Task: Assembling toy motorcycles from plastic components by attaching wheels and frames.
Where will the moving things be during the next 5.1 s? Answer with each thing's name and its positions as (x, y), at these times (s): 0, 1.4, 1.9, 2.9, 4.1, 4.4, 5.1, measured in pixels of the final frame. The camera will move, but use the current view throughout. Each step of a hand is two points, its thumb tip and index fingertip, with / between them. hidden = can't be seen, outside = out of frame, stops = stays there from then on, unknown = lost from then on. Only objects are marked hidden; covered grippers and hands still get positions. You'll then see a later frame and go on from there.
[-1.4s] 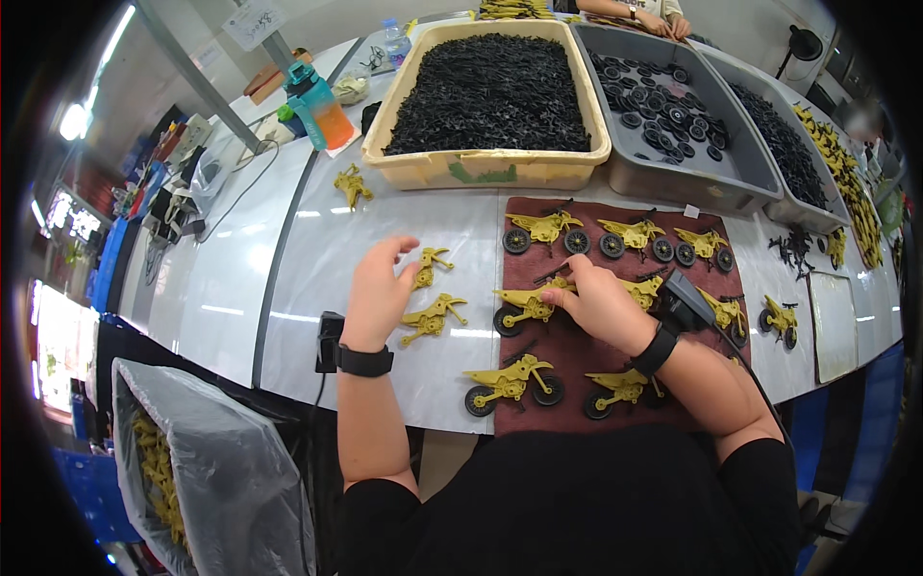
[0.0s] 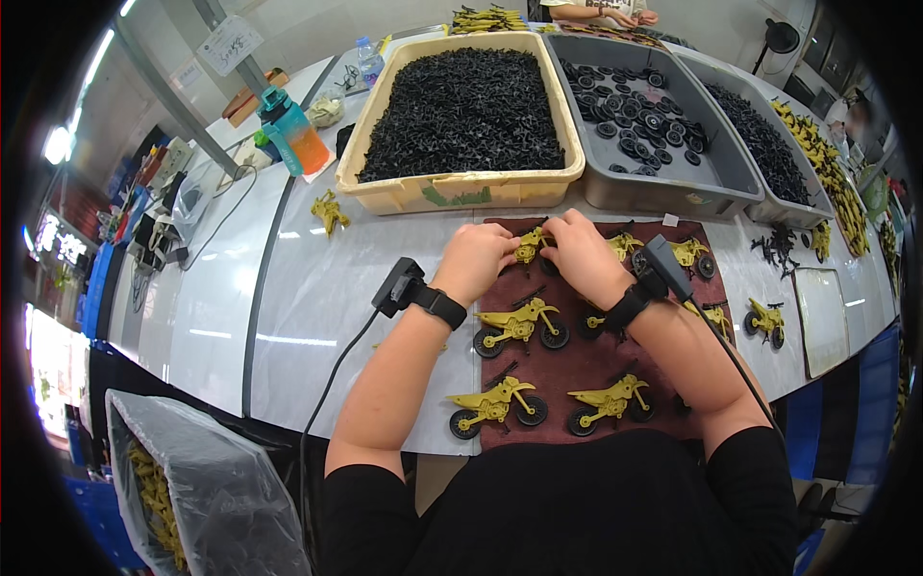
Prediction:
yellow toy motorcycle: (528, 249) (516, 242) (512, 247) (508, 252) (523, 277) (525, 284) (537, 287)
yellow plastic fairing: (522, 242) (502, 234) (497, 248) (496, 245) hidden hidden hidden
left hand: (512, 262)/(513, 243) (490, 267)/(496, 240) (494, 260)/(493, 234) (494, 262)/(486, 228) (515, 299)/(511, 267) (517, 306)/(508, 277) (501, 309)/(504, 285)
right hand: (547, 252)/(553, 238) (537, 231)/(529, 217) (536, 253)/(528, 219) (523, 251)/(515, 239) (544, 284)/(522, 252) (532, 295)/(522, 268) (546, 305)/(536, 267)

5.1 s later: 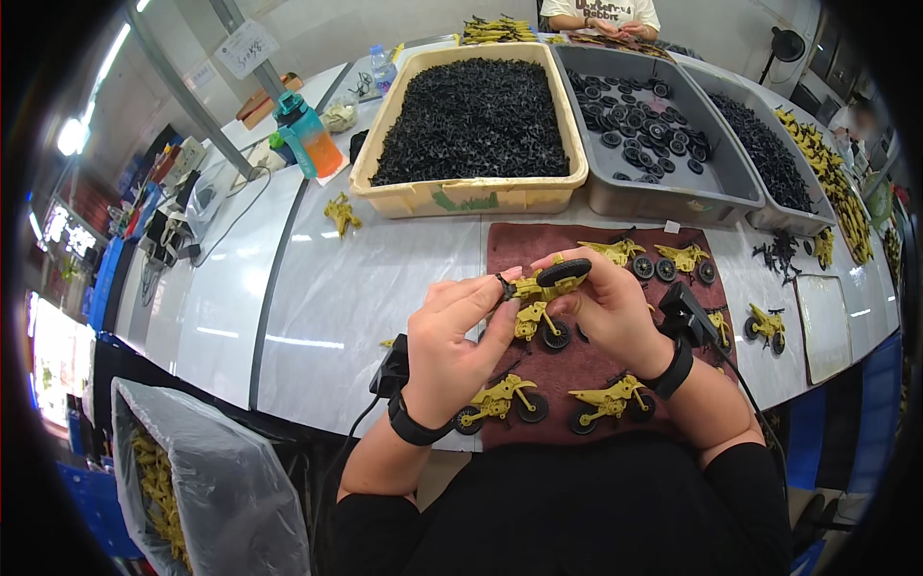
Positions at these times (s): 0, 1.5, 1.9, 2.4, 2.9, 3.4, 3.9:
yellow toy motorcycle: (537, 284) (549, 323) (548, 285) (517, 255) (507, 261) stops
yellow plastic fairing: hidden hidden hidden hidden (416, 340) (446, 289) (606, 243)
left hand: (503, 306)/(507, 283) (529, 358)/(552, 322) (519, 333)/(532, 301) (492, 276)/(509, 261) (408, 330)/(415, 304) (437, 313)/(435, 278) (594, 262)/(599, 233)
right hand: (546, 303)/(537, 267) (555, 354)/(555, 312) (575, 308)/(566, 260) (837, 469)/(831, 460) (831, 446)/(824, 447) (851, 440)/(845, 444) (862, 409)/(855, 416)

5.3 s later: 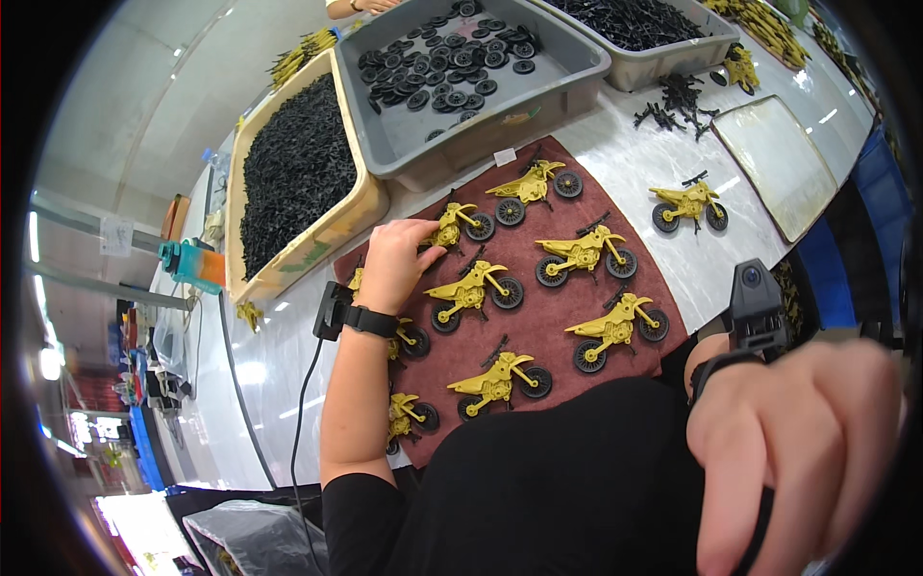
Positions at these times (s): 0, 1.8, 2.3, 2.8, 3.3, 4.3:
yellow toy motorcycle: (451, 228) (450, 288) (458, 296) (459, 291) (456, 309) (453, 222)
yellow plastic fairing: (443, 226) (430, 271) (432, 303) (436, 299) (441, 298) (443, 216)
left hand: (440, 251)/(435, 226) (411, 289)/(409, 244) (439, 327)/(421, 281) (438, 319)/(424, 282) (407, 309)/(430, 292) (423, 297)/(405, 261)
right hand: (792, 319)/(774, 339) (505, 270)/(453, 283) (496, 301)/(466, 255) (502, 290)/(465, 259) (492, 294)/(466, 255) (475, 203)/(470, 207)

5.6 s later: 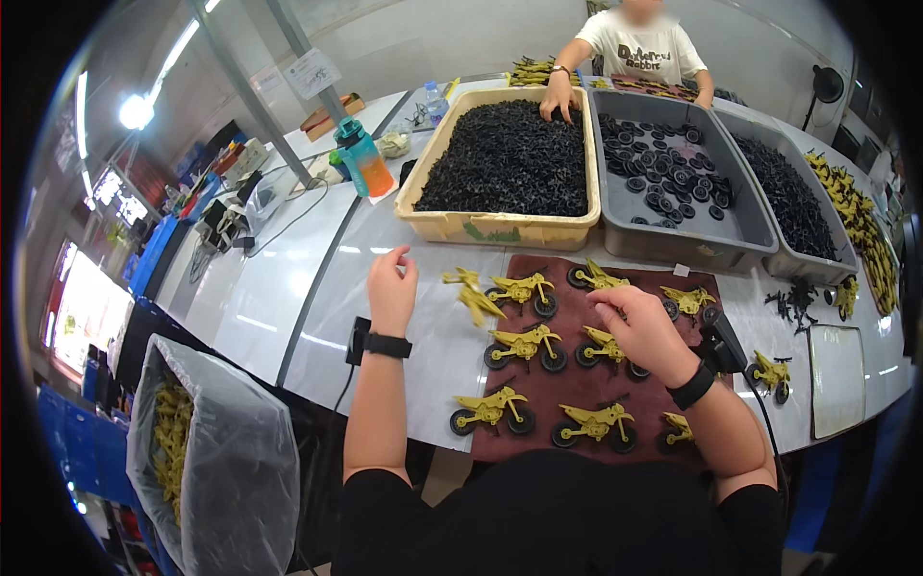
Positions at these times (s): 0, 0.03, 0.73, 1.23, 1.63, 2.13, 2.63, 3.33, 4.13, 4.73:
yellow plastic fairing: (470, 289) (479, 295) (448, 319) (565, 342) (553, 344) (578, 362) (605, 355) (444, 237) (462, 254) (462, 254)
yellow plastic fairing: (477, 304) (488, 310) (458, 324) (584, 340) (573, 353) (595, 349) (630, 337) (741, 324) (708, 344) (719, 292)
left hand: (411, 263)/(405, 248) (413, 263)/(406, 248) (433, 308)/(437, 307) (531, 343)/(541, 325) (562, 361)/(557, 307) (577, 388)/(588, 341) (577, 343)/(605, 327) (440, 244)/(433, 229) (661, 311)/(662, 323) (681, 305)/(687, 283)
right hand: (605, 309)/(598, 297) (604, 313)/(596, 302) (610, 333)/(599, 325) (547, 364)/(550, 332) (576, 374)/(572, 326) (575, 390)/(578, 363) (587, 377)/(597, 364) (699, 341)/(695, 322) (659, 365)/(666, 322) (706, 286)/(705, 284)

